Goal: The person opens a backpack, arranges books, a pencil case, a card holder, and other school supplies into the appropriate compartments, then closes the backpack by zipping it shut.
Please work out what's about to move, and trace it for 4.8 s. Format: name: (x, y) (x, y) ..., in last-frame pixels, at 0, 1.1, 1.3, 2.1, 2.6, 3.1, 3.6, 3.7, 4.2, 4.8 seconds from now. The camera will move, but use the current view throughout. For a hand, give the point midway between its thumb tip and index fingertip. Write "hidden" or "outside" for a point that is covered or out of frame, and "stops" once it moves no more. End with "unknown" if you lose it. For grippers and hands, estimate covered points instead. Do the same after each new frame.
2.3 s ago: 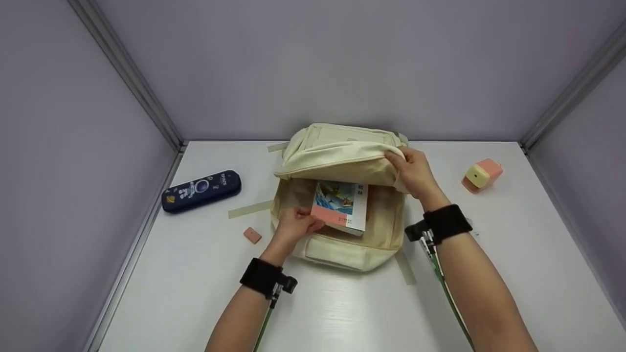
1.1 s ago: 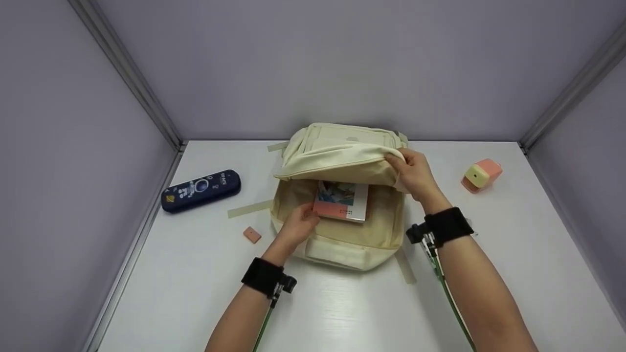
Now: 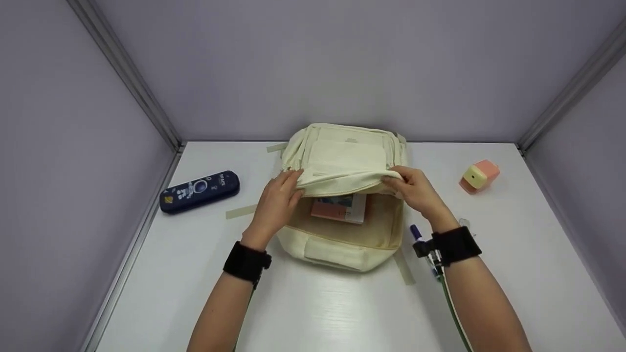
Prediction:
left hand: (304, 179) (318, 229) (322, 240) (299, 213) (273, 192) (279, 189) (276, 200) (276, 201) (282, 214) (278, 239)
right hand: (382, 177) (384, 214) (385, 217) (370, 231) (370, 233) (370, 234) (369, 233) (369, 234) (364, 238) (363, 236)

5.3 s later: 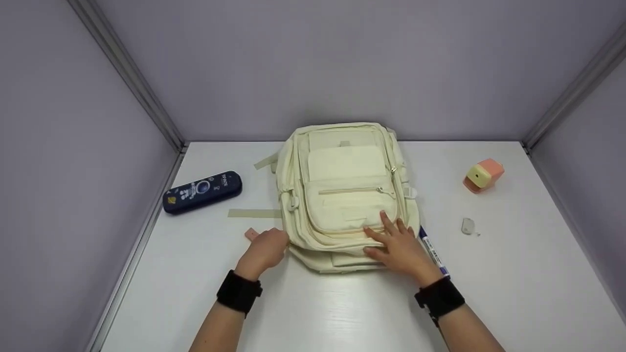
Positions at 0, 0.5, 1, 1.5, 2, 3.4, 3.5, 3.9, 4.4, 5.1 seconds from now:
left hand: (282, 248) (294, 255) (301, 249) (298, 252) (284, 256) (309, 255) (310, 252) (309, 253) (294, 229) (296, 228)
right hand: (366, 236) (366, 234) (361, 234) (344, 252) (344, 249) (314, 252) (310, 251) (309, 259) (309, 256) (328, 260)

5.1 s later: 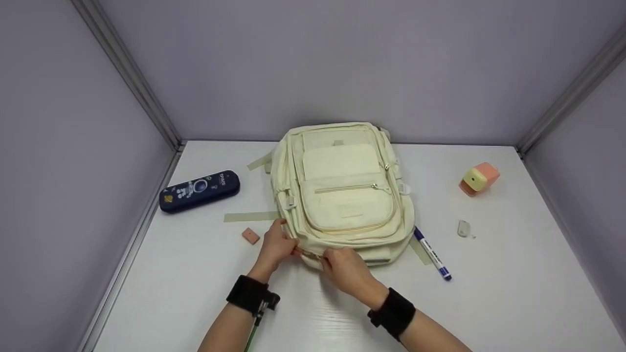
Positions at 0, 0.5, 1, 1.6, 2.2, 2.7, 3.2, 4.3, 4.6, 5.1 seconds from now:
left hand: (294, 229) (294, 226) (293, 226) (291, 232) (341, 228) (363, 238) (361, 231) (347, 246) (349, 251) (352, 249)
right hand: (326, 261) (343, 264) (371, 262) (403, 253) (398, 251) (397, 249) (414, 234) (414, 204) (415, 200) (410, 200)

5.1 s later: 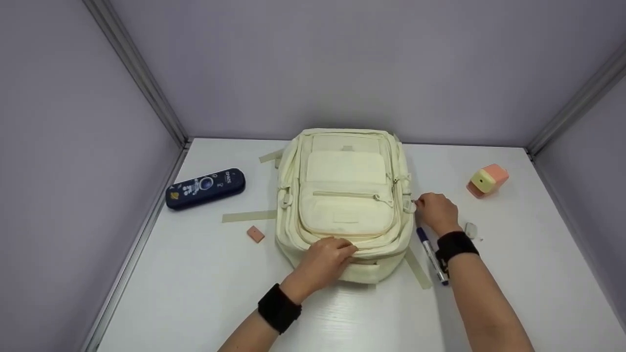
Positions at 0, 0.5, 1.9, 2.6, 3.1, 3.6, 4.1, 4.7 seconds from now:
left hand: (356, 251) (336, 227) (339, 224) stops
right hand: (416, 201) (413, 186) (400, 185) (402, 192) (403, 200) (404, 207) (410, 222) (408, 236)

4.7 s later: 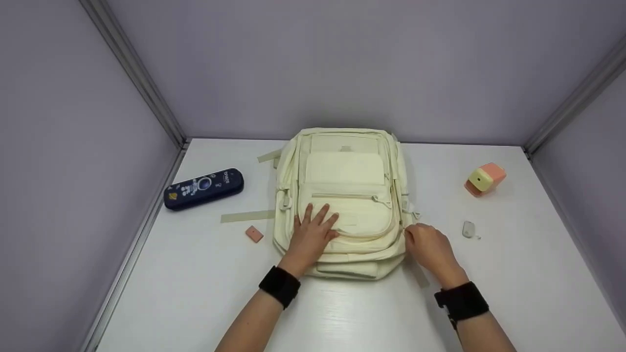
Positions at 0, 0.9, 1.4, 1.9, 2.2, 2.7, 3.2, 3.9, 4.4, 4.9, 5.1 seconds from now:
left hand: (339, 222) (339, 220) (339, 221) (364, 250) (368, 255) (357, 249) (356, 245) (347, 245) (318, 245) (298, 241) (295, 240)
right hand: (407, 235) (375, 260) (364, 257) (367, 254) (364, 255) (374, 245) (372, 243) (374, 239) stops

